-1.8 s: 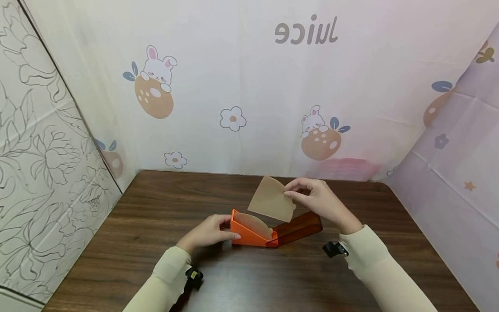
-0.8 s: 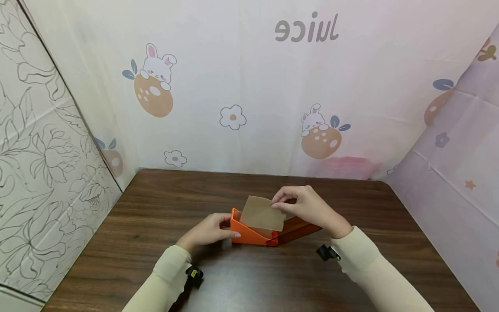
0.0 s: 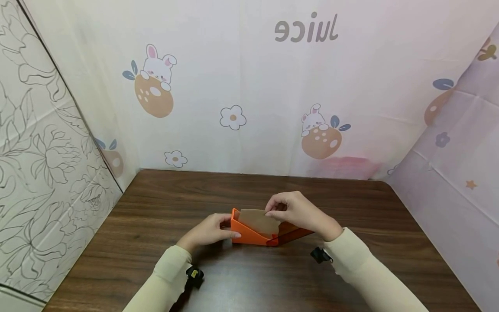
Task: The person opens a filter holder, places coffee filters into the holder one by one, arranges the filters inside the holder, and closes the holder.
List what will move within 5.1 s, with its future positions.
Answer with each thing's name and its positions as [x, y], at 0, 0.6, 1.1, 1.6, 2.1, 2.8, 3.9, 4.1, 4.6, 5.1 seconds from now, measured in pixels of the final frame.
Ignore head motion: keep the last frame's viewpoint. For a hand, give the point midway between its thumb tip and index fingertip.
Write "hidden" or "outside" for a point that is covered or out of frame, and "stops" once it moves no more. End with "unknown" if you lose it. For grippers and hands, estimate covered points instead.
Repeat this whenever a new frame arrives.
right hand: [275, 217] [273, 221] [271, 222] [270, 224] [270, 225] [269, 224] [272, 220] [276, 219] [287, 215] [298, 215]

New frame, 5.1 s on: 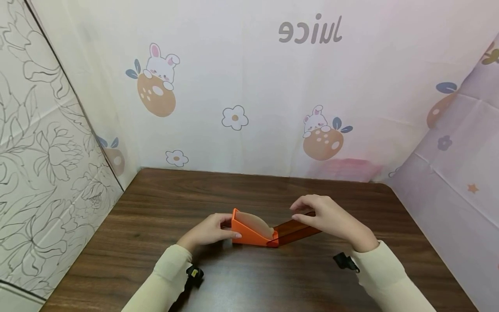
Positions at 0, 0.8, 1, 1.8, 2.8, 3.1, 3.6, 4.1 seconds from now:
translucent amber hinged lid of the filter holder: [297, 229] [297, 229] [297, 229] [298, 228] [292, 226] [286, 224] [280, 221] [273, 220]
right hand: [300, 216] [315, 222] [316, 222] [321, 226] [312, 222] [304, 219] [292, 216] [279, 215]

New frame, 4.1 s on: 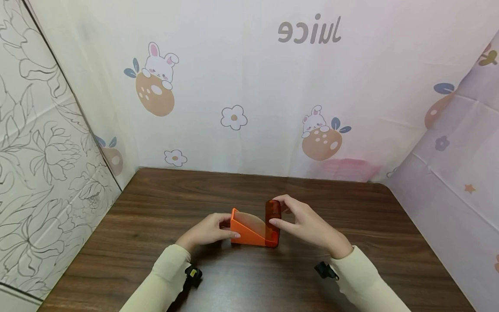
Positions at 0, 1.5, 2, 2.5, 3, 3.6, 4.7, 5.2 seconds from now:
translucent amber hinged lid of the filter holder: [273, 220] [258, 216] [252, 219] [251, 220] [250, 220] [250, 220] [252, 224] [253, 225]
right hand: [278, 215] [256, 217] [249, 218] [247, 219] [245, 219] [244, 219] [258, 223] [269, 227]

